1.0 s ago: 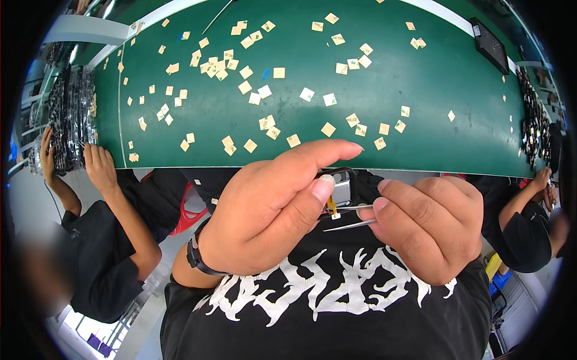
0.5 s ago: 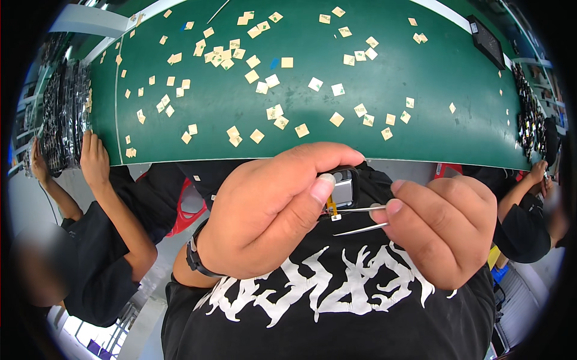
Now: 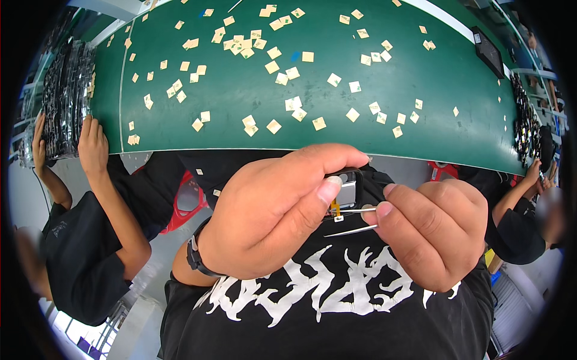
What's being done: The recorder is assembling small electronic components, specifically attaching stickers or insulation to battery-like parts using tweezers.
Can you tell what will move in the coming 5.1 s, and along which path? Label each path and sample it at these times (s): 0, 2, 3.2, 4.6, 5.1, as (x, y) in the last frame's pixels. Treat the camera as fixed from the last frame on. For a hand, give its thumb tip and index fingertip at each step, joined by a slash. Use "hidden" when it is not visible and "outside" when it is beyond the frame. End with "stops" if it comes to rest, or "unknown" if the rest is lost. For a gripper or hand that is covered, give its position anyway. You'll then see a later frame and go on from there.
metal tweezers: (361, 220) (350, 225) (373, 211) (487, 127) (509, 114)
black watch case with battery: (343, 190) (339, 195) (324, 180) (120, 119) hidden
left hand: (326, 181)/(352, 159) (330, 182)/(350, 170) (310, 191)/(329, 155) (118, 122)/(118, 114) (99, 117)/(91, 128)
right hand: (371, 212)/(391, 207) (366, 221)/(372, 211) (382, 211)/(397, 188) (484, 131)/(486, 137) (508, 116)/(512, 119)

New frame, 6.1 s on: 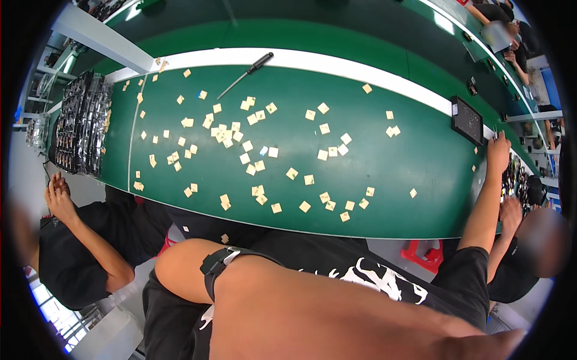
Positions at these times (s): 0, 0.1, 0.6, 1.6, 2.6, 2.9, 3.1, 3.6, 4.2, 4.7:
metal tweezers: hidden hidden hidden (319, 214) (273, 189) (271, 187) (270, 187) (268, 187) hidden hidden
black watch case with battery: hidden hidden hidden (268, 195) (252, 179) (250, 181) stops
left hand: outside/(463, 265) outside/(459, 270) outside/(453, 256) (271, 188)/(277, 187) (249, 188)/(247, 172) (249, 188)/(248, 168) (246, 188)/(252, 161) (249, 187)/(258, 166) (254, 186)/(260, 177) (252, 187)/(256, 179)
right hand: (495, 140)/(502, 134) (496, 140)/(501, 133) (496, 143)/(500, 137) (310, 220)/(322, 214) (277, 199)/(280, 195) (275, 197)/(280, 194) (272, 198)/(276, 195) (258, 191)/(263, 187) stops

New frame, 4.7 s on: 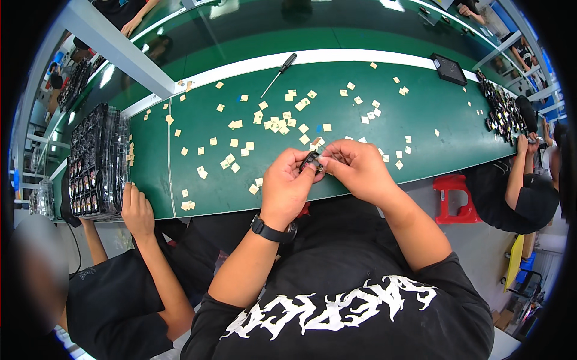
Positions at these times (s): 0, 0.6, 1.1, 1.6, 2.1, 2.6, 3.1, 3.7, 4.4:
metal tweezers: hidden (333, 153) hidden hidden hidden hidden hidden hidden (347, 165)
black watch case with battery: (311, 162) (308, 159) (307, 163) (308, 166) (304, 164) (313, 163) (199, 155) hidden hidden
left hand: (314, 164)/(315, 156) (313, 164)/(313, 154) (310, 170)/(311, 156) (312, 172)/(314, 158) (306, 170)/(306, 155) (306, 174)/(311, 151) (194, 161)/(193, 153) (166, 153)/(157, 156) (317, 179)/(317, 147)
right hand: (324, 162)/(326, 161) (320, 157)/(315, 162) (316, 157)/(323, 155) (316, 165)/(320, 168) (406, 134)/(402, 136) (489, 129)/(494, 126) (491, 129)/(493, 128) (465, 131)/(465, 120) (349, 175)/(353, 166)

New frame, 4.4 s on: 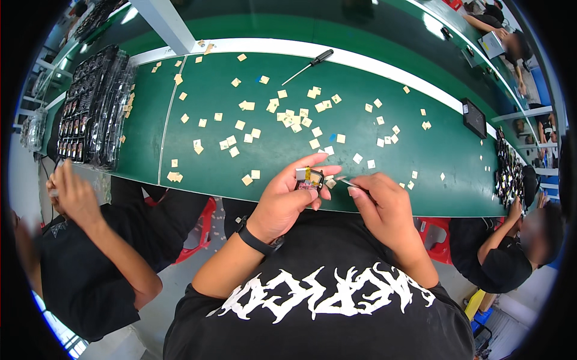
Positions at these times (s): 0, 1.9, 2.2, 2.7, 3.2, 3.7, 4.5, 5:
metal tweezers: (350, 184) hidden (355, 183) (354, 186) (340, 184) (340, 184) (350, 182) (369, 178)
black watch case with battery: (310, 178) (319, 180) (317, 182) (319, 181) (325, 184) (329, 186) (326, 186) (324, 183)
square adhesive backing paper: hidden (333, 177) (340, 173) (353, 191) hidden hidden hidden hidden
left hand: (316, 190)/(325, 155) (319, 188)/(327, 159) (317, 192)/(327, 155) (315, 192)/(327, 158) (322, 192)/(331, 168) stops
right hand: (349, 194)/(356, 187) (333, 183)/(335, 178) (343, 184)/(346, 180) (355, 198)/(366, 193) (356, 190)/(356, 184) (353, 188)/(351, 182) (355, 190)/(353, 180) (340, 188)/(340, 186)

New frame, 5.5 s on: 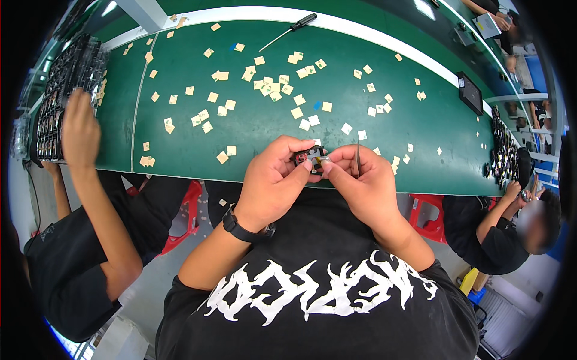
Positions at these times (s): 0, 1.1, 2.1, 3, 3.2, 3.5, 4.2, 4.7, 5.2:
metal tweezers: (358, 158) (345, 148) (329, 145) hidden hidden hidden hidden hidden hidden
black watch case with battery: (310, 159) (305, 156) (302, 155) (298, 153) (294, 153) (294, 154) (218, 126) (134, 90) hidden
black watch case with battery: hidden hidden hidden hidden hidden hidden hidden (461, 158) (326, 164)
left hand: (309, 162)/(314, 144) (301, 164)/(307, 144) (299, 157)/(301, 142) (301, 157)/(298, 140) (303, 153)/(295, 140) (303, 154)/(297, 141) (215, 131)/(211, 112) (126, 93)/(120, 83) (322, 169)/(329, 137)
right hand: (327, 164)/(327, 161) (313, 155)/(321, 145) (312, 155)/(316, 146) (473, 158)/(475, 158) (488, 167)/(494, 171) (487, 159)/(494, 175) (487, 165)/(495, 173) (446, 156)/(463, 148) (321, 187)/(340, 149)

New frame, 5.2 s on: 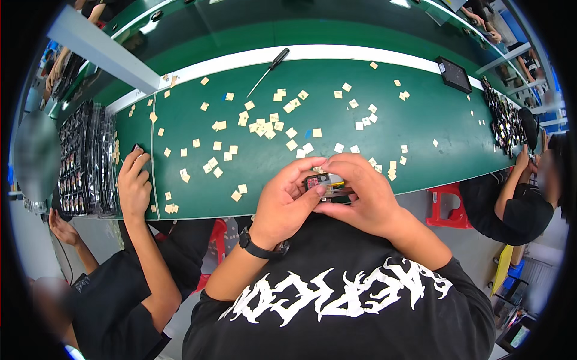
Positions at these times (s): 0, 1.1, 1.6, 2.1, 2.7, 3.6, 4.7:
metal tweezers: hidden (333, 182) (336, 184) hidden hidden (352, 153) (334, 193)
black watch case with battery: (325, 184) (320, 174) (322, 176) (316, 173) (317, 175) (313, 172) (315, 176)
square adhesive backing paper: hidden (319, 176) (321, 179) (335, 173) (351, 166) hidden hidden
left hand: (322, 190)/(324, 159) (308, 174)/(320, 159) (309, 176)/(322, 161) (315, 178)/(316, 160) (312, 180)/(313, 168) (309, 176)/(311, 163) (310, 177)/(319, 161)
right hand: (324, 206)/(331, 170) (340, 188)/(344, 182) (341, 189)/(342, 182) (330, 173)/(331, 158) (332, 179)/(336, 177) (321, 170)/(333, 168) (339, 180)/(328, 171)

